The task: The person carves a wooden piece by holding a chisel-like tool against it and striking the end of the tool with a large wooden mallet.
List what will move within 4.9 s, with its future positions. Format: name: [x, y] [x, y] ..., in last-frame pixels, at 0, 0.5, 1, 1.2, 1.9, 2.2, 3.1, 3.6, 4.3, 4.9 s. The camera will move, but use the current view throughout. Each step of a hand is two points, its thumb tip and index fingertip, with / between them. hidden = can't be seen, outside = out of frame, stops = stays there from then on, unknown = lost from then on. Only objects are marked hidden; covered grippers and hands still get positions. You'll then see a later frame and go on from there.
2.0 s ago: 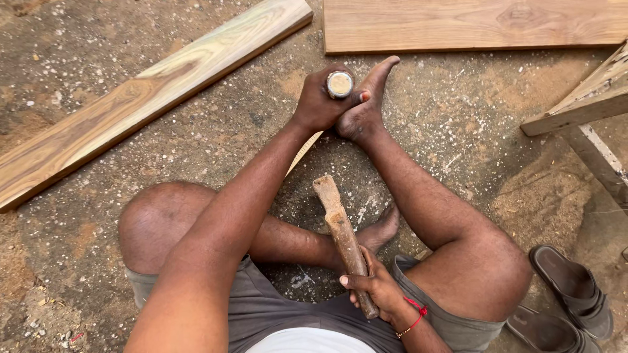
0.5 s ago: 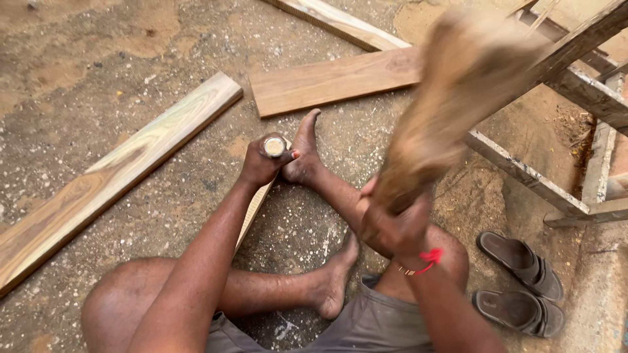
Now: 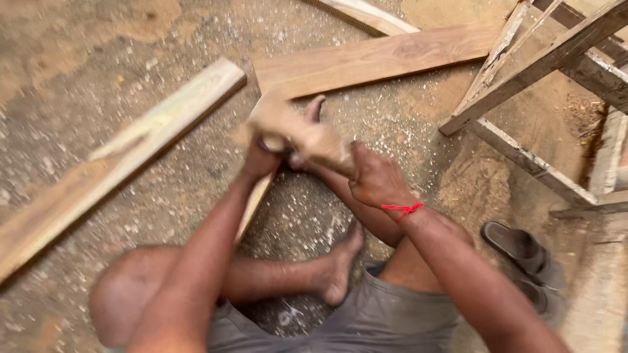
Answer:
chisel with round wooden handle: [272, 144] [266, 128] [285, 129] [265, 117] [279, 116] [279, 127] [259, 117] [285, 115] [276, 111] [283, 112]
large wooden mallet: [309, 140] [518, 73] [364, 94] [525, 56] [496, 57] [306, 116] [341, 115] [480, 61] [399, 90] [483, 89]
left hand: [294, 135]/[273, 123] [297, 127]/[286, 123] [298, 115]/[295, 119] [300, 119]/[291, 117] [306, 120]/[300, 116] [300, 127]/[287, 110] [284, 112]/[280, 111] [308, 115]/[298, 110] [301, 113]/[288, 110] [306, 115]/[295, 111]
right hand: [353, 181]/[360, 147] [330, 90]/[294, 101] [365, 145]/[386, 109] [322, 86]/[327, 81] [324, 93]/[331, 80] [329, 132]/[338, 111] [363, 161]/[374, 128] [299, 128]/[305, 107] [370, 154]/[389, 131] [321, 94]/[291, 103]

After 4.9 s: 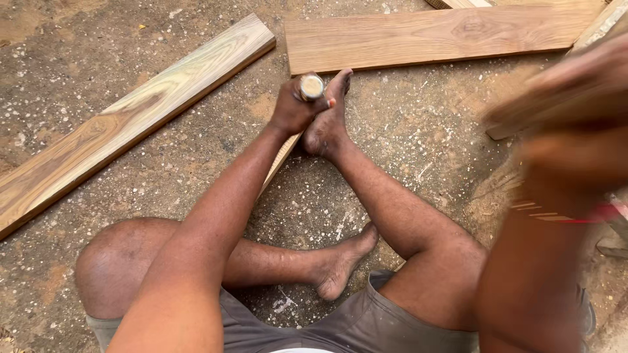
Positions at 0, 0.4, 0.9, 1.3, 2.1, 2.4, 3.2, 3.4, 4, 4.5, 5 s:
chisel with round wooden handle: [310, 89] [297, 96] [303, 84] [279, 83] [309, 73] [309, 85] [305, 89] [284, 72] [309, 81] [311, 77] [329, 80]
large wooden mallet: [569, 98] [358, 95] [377, 87] [394, 80] [577, 61] [418, 92] [343, 90] [394, 78] [487, 74] [542, 43] [533, 63]
left hand: [335, 96]/[324, 89] [322, 97]/[312, 90] [331, 90]/[319, 86] [312, 85]/[308, 84] [337, 87]/[329, 80] [331, 97]/[320, 79] [328, 93]/[322, 83] [317, 75]/[310, 73] [332, 81]/[324, 78] [337, 89]/[326, 78] [340, 76]/[335, 70]
right hand: [357, 76]/[321, 79] [385, 145]/[397, 120] [355, 74]/[341, 76] [396, 145]/[419, 111] [539, 60]/[550, 52] [402, 102]/[406, 83] [370, 130]/[386, 94] [397, 144]/[421, 112] [424, 135]/[453, 110] [354, 78]/[313, 72] [401, 119]/[447, 65]

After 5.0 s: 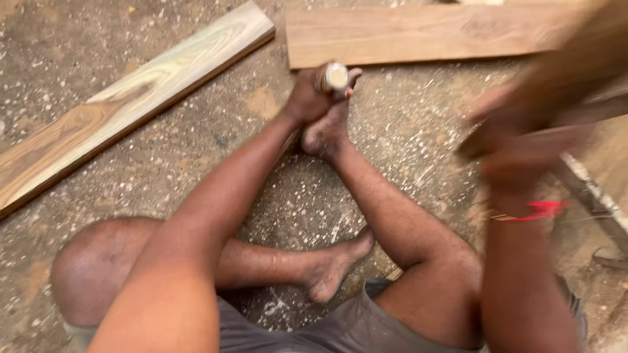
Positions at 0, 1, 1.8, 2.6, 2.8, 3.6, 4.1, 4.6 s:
chisel with round wooden handle: [334, 78] [316, 61] [319, 61] [303, 55] [319, 70] [316, 67] [307, 43] [287, 24]
large wooden mallet: [559, 78] [487, 92] hidden hidden [360, 71] [365, 66] [593, 71] [397, 147]
left hand: [346, 76]/[340, 68] [342, 72]/[332, 67] [345, 73]/[335, 66] [337, 61]/[325, 63] [340, 77]/[331, 66] [343, 65]/[334, 62] [341, 54]/[330, 53] [322, 44]/[309, 39]
right hand: [411, 129]/[462, 73] [368, 75]/[337, 77] [363, 68]/[323, 68] [367, 57]/[354, 64] [384, 123]/[406, 94] [397, 126]/[414, 92] [317, 132]/[368, 57] [385, 217]/[394, 189]

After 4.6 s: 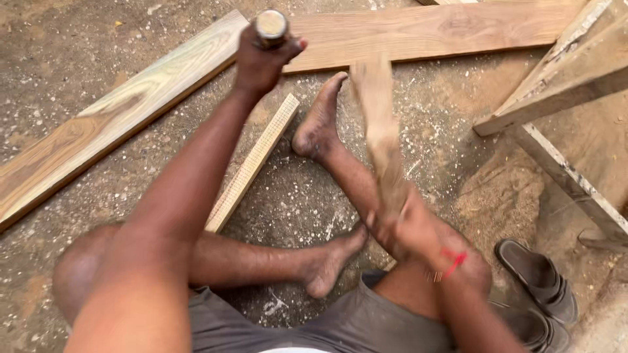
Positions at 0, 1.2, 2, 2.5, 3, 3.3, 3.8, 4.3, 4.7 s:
chisel with round wooden handle: [271, 31] [220, 156] [193, 191] [232, 172] [219, 154] [207, 171] [213, 189] [221, 200] [216, 202]
large wooden mallet: [383, 142] [299, 228] [302, 228] [304, 232] [307, 237] [308, 238] [310, 236] [317, 234] [319, 231]
narrow pale wooden piece: [252, 164] [280, 146] [265, 159] [286, 146] [270, 165] stops
left hand: [305, 48]/[292, 44] [256, 161]/[243, 157] [219, 191]/[213, 190] [255, 175]/[245, 173] [244, 157]/[230, 154] [240, 169]/[221, 173] [244, 191]/[231, 187] [249, 205]/[234, 198] [248, 206]/[232, 202]
right hand: [376, 210]/[383, 182] [327, 293]/[309, 266] [325, 292]/[314, 255] [330, 303]/[318, 259] [327, 310]/[316, 264] [328, 311]/[315, 264] [325, 314]/[314, 268] [326, 306]/[318, 261] [329, 301]/[319, 259]

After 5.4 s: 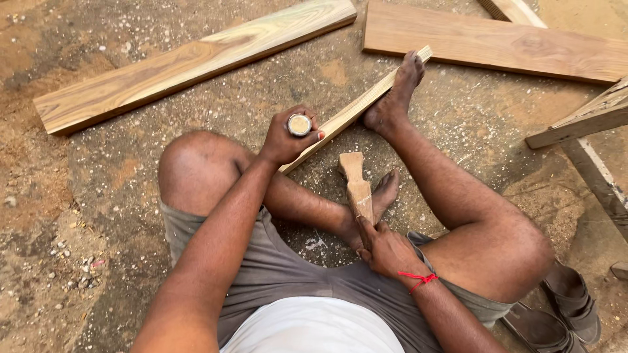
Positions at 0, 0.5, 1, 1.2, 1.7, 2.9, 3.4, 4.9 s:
chisel with round wooden handle: [299, 126] [299, 125] [300, 127] [300, 129] [300, 127] [297, 129] [295, 126] [313, 137]
large wooden mallet: [360, 199] [362, 197] [363, 205] [363, 205] [363, 205] [363, 205] [358, 200] [596, 112]
right hand: [410, 36]/[410, 45] [415, 39]/[401, 55] [389, 59]/[406, 51] [405, 58]/[404, 63] [410, 59]/[404, 60] [397, 138]/[414, 103] [360, 231]/[372, 187] [559, 113]/[625, 64]

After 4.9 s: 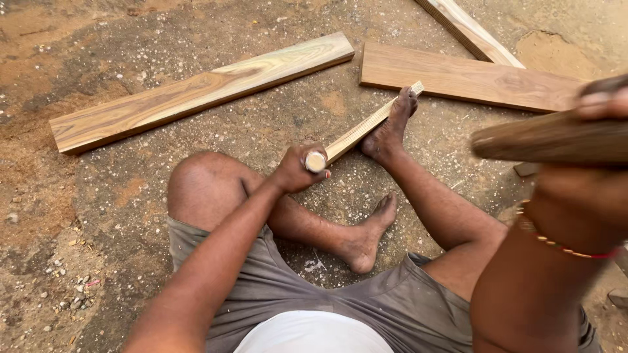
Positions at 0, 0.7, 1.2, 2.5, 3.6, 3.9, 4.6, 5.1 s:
chisel with round wooden handle: [314, 162] [303, 150] [303, 153] [300, 149] [323, 154] [311, 148] [300, 148] [323, 148]
large wooden mallet: [559, 137] [521, 128] [394, 132] [352, 139] [514, 84] [333, 140] [369, 131] [542, 138]
left hand: [327, 167]/[318, 159] [325, 167]/[315, 158] [319, 154]/[312, 146] [319, 160]/[313, 150] [332, 154]/[331, 141] [327, 161]/[320, 150] [322, 157]/[317, 149] [337, 156]/[328, 148]
right hand: [530, 138]/[579, 100] [490, 122]/[584, 54] [394, 192]/[412, 160] [382, 198]/[388, 149] [450, 160]/[492, 106] [389, 182]/[403, 114] [406, 179]/[418, 144] [449, 154]/[483, 96]

